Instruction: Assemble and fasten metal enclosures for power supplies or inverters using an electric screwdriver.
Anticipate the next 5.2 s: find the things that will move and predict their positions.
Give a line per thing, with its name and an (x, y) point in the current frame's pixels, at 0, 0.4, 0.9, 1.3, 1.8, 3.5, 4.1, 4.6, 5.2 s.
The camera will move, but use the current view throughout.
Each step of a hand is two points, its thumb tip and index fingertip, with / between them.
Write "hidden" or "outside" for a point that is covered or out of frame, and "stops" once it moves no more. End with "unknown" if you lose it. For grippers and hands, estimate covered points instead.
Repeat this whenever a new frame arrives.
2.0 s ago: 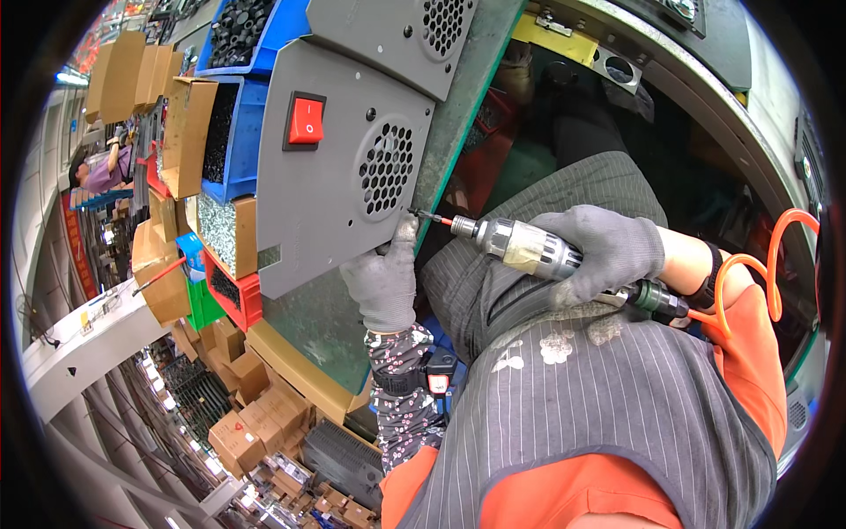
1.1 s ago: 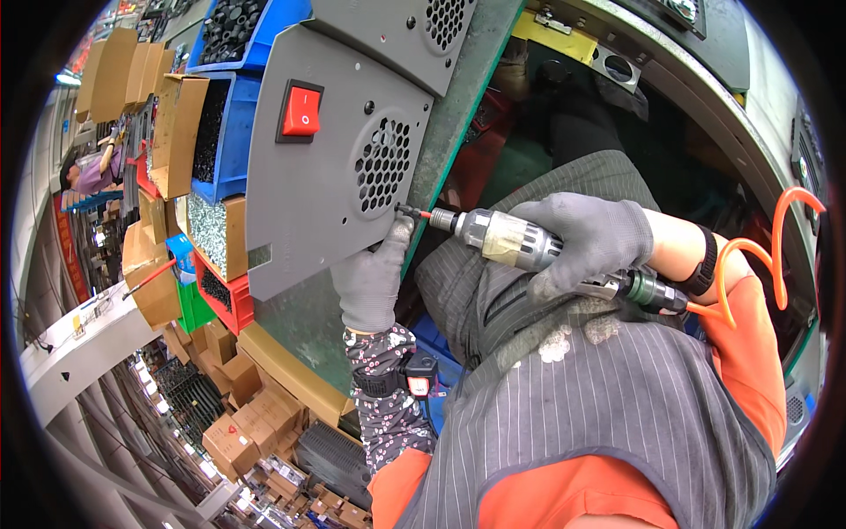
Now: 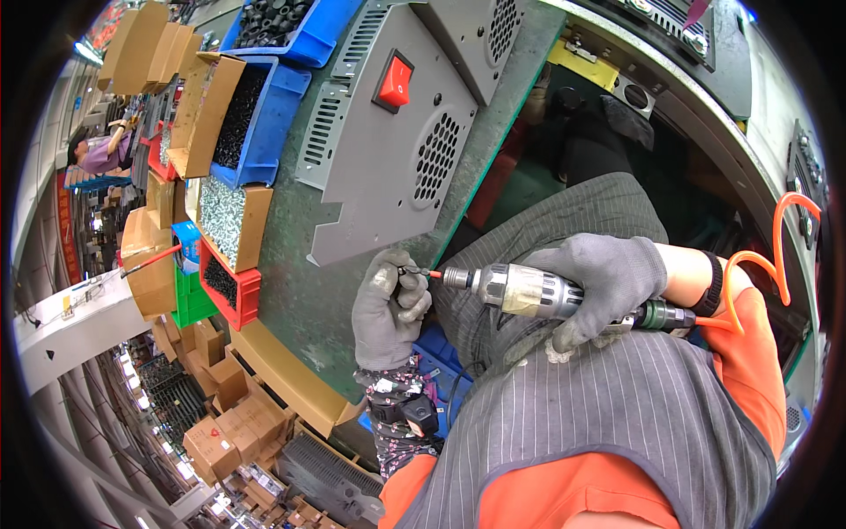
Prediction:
silver power screwdriver with orange coiled hose: (549, 294) (567, 307) (608, 277) (585, 274) (583, 290) (607, 161) (611, 194) (705, 174) (679, 81)
gray L-shaped metal chassis with fan and red switch: (394, 145) (394, 145) (390, 149) (388, 145) (388, 144) (377, 176) (381, 141) (381, 141) (374, 173)
left hand: (382, 267)/(401, 258) (414, 277)/(421, 270) (329, 232)/(356, 243) (348, 215)/(365, 207) (367, 255)/(375, 245) (368, 206)/(359, 196) (259, 98)/(258, 97) (291, 135)/(245, 120) (340, 228)/(312, 208)
right hand: (566, 349)/(529, 294) (578, 360)/(539, 306) (598, 339)/(560, 270) (578, 335)/(555, 276) (590, 350)/(554, 282) (589, 237)/(561, 196) (604, 258)/(584, 213) (672, 213)/(668, 188) (669, 80)/(648, 109)

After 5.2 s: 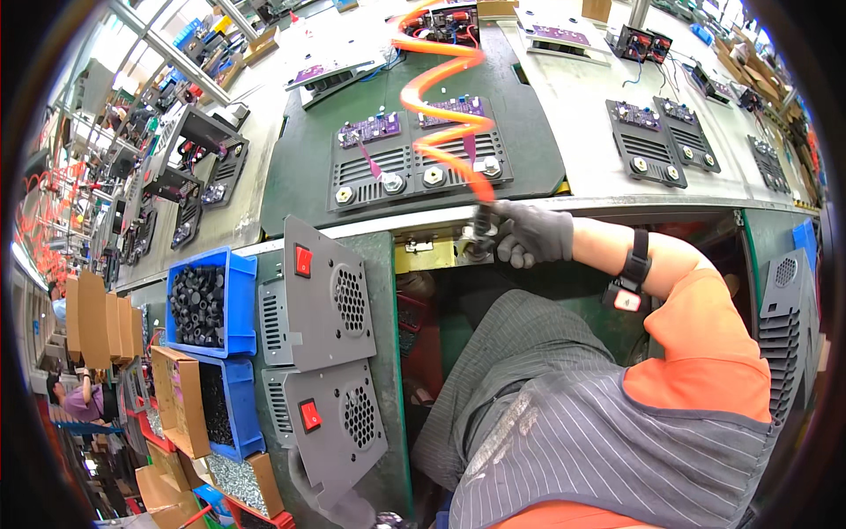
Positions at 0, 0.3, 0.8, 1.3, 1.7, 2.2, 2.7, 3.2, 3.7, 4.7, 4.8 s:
gray L-shaped metal chassis with fan and red switch: (330, 426) (330, 421) (314, 524) (352, 495) (351, 486) (343, 482) (345, 502) (350, 514) (346, 492) (349, 472) (349, 472)
gray L-shaped metal chassis with fan and red switch: (324, 298) (324, 298) (331, 303) (222, 379) (298, 347) (298, 347) (298, 347) (298, 347) (298, 347) (305, 345) (311, 310)
black slotted front panel with purple circuit board: (460, 148) (460, 148) (460, 148) (460, 148) (460, 148) (448, 140) (528, 28) (276, 431) (276, 434) (241, 438) (241, 438)
left hand: (329, 461)/(301, 454) (342, 454)/(317, 440) outside outside outside (345, 513)/(318, 512) (349, 526)/(326, 528) outside (352, 517)/(339, 528) (316, 401)/(265, 364) (326, 368)/(284, 337)
right hand: (487, 213)/(486, 250) (467, 308)/(462, 319) (351, 265)/(342, 235) (252, 372)/(206, 346) (377, 264)/(348, 207) (496, 133)/(496, 139) (621, 102)/(598, 90) (289, 408)/(274, 398) (291, 442)/(245, 418) (525, 263)/(498, 270) (506, 169)/(487, 179)

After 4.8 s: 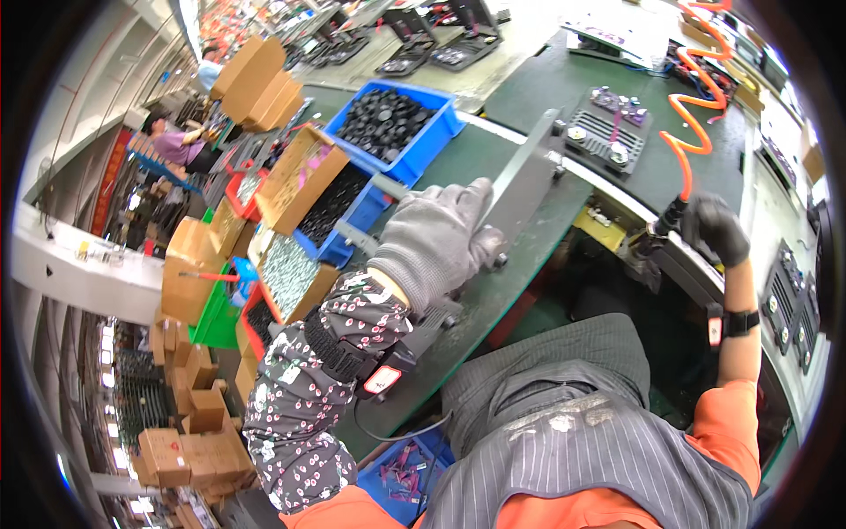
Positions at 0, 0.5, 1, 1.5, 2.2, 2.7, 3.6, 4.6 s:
silver power screwdriver with orange coiled hose: (658, 230) (658, 230) (658, 230) (658, 230) (635, 246) (637, 247) (658, 250) (616, 322)
gray L-shaped metal chassis with fan and red switch: (516, 185) (501, 214) (498, 216) (496, 211) (491, 224) stops
black slotted front panel with purple circuit board: (608, 130) (602, 128) (496, 125) (484, 137) (491, 134) stops
handful of small black screws: hidden hidden hidden hidden hidden (277, 343) (244, 333) (492, 311)
left hand: (492, 234)/(475, 188) (474, 262)/(460, 220) (481, 253)/(460, 233) (488, 250)/(473, 218) (287, 332)/(275, 324) (274, 335)/(279, 327) (226, 325)/(232, 309) (484, 280)/(506, 275)
right hand: (700, 213)/(682, 210) (627, 149)/(629, 153) (518, 127)/(504, 95) (512, 130)/(502, 137) (658, 256)/(653, 242) (662, 252)/(652, 238) (679, 265)/(671, 256) (616, 374)/(588, 344)

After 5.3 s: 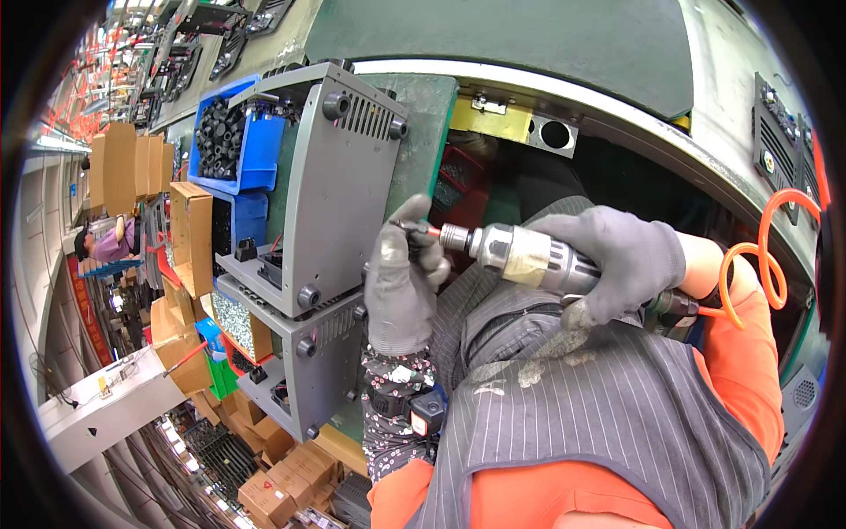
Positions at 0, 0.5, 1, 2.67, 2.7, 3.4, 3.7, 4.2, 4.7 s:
silver power screwdriver with orange coiled hose: (555, 264) (537, 112) (499, 88) (522, 284) (523, 282) (552, 260) (551, 216) (507, 149) (487, 132)
gray L-shaped metal chassis with fan and red switch: (330, 198) (347, 184) (353, 178) (332, 200) (332, 200) (332, 200) (332, 200) (352, 196) (354, 193)
handful of small black screws: (412, 238) hidden hidden (395, 250) (395, 250) (414, 238) hidden hidden hidden
left hand: (387, 221)/(428, 207) (286, 146)/(289, 156) (305, 128)/(302, 163) (366, 227)/(391, 220) (366, 226)/(391, 218) (390, 215)/(411, 199) (387, 209)/(428, 207) (367, 161)/(337, 161) (357, 162)/(339, 153)
right hand: (577, 317)/(531, 248) (545, 182)/(505, 120) (535, 170)/(487, 109) (554, 322)/(512, 252) (553, 324)/(511, 253) (580, 310)/(528, 264) (564, 270)/(528, 215) (541, 199)/(504, 141) (530, 179)/(500, 126)

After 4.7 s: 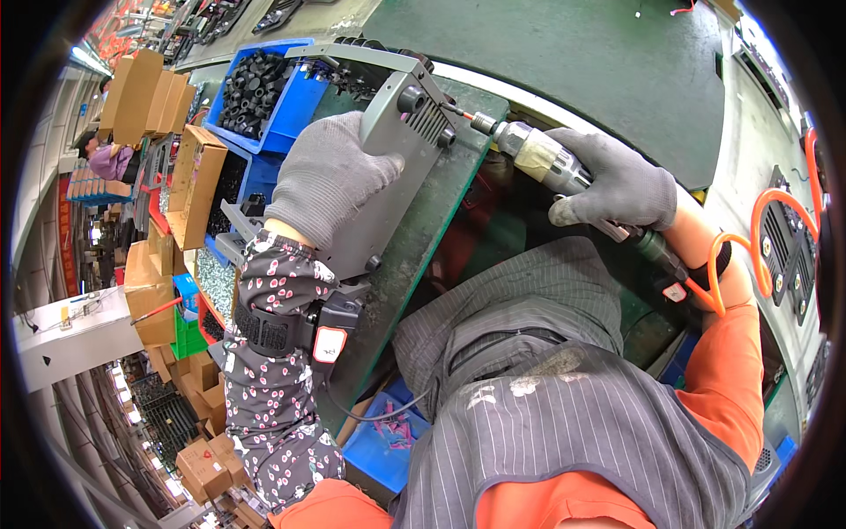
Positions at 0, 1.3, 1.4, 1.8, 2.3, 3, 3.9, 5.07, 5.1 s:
silver power screwdriver with orange coiled hose: (562, 169) (553, 293) (550, 293) (557, 293) (565, 199) (559, 184) (545, 282) (478, 373) (475, 373)
gray L-shaped metal chassis with fan and red switch: (386, 185) (365, 184) (365, 184) (365, 184) (390, 180) (383, 176) (365, 196) stops
left hand: (400, 155)/(380, 141) (407, 230)/(428, 214) (409, 227)/(431, 218) (422, 228)/(441, 230) (388, 164)/(338, 134) (375, 200)/(369, 187) (401, 278)/(417, 267) (352, 328)/(377, 315) (351, 329)/(376, 315)
right hand: (561, 216)/(542, 159) (561, 342)/(532, 273) (557, 345)/(528, 275) (567, 345)/(533, 280) (562, 234)/(548, 185) (561, 219)/(540, 167) (544, 320)/(526, 265) (488, 421)/(463, 372) (485, 422)/(460, 372)

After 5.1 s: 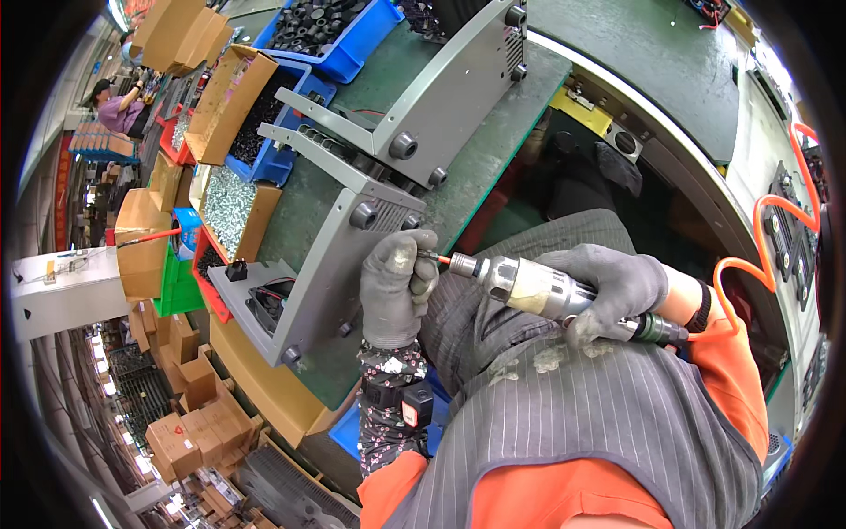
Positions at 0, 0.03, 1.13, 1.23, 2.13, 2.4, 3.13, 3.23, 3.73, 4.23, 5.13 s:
silver power screwdriver with orange coiled hose: (555, 294) (552, 293) (528, 266) (527, 266) (552, 264) (564, 273) (546, 293) (544, 294) (552, 300) (529, 265) (555, 262)
gray L-shaped metal chassis with fan and red switch: (324, 284) (324, 284) (352, 260) (351, 260) (335, 275) (335, 275) (335, 275) (335, 275) (335, 275) (348, 284) (333, 249)
left hand: (407, 240)/(431, 235) (406, 240)/(431, 234) (316, 218)/(304, 253) (316, 215)/(303, 250) (394, 278)/(402, 256) (419, 256)/(442, 236) (379, 246)/(417, 234) (380, 245)/(419, 234) (402, 257)/(430, 250) (367, 239)/(337, 218) (424, 279)/(388, 281)
right hand: (572, 344)/(530, 301) (570, 346)/(528, 300) (529, 326)/(502, 261) (528, 326)/(499, 256) (563, 324)/(523, 258) (575, 324)/(535, 260) (561, 343)/(520, 281) (559, 343)/(518, 284) (569, 354)/(524, 297) (533, 306)/(512, 260) (553, 304)/(532, 259)

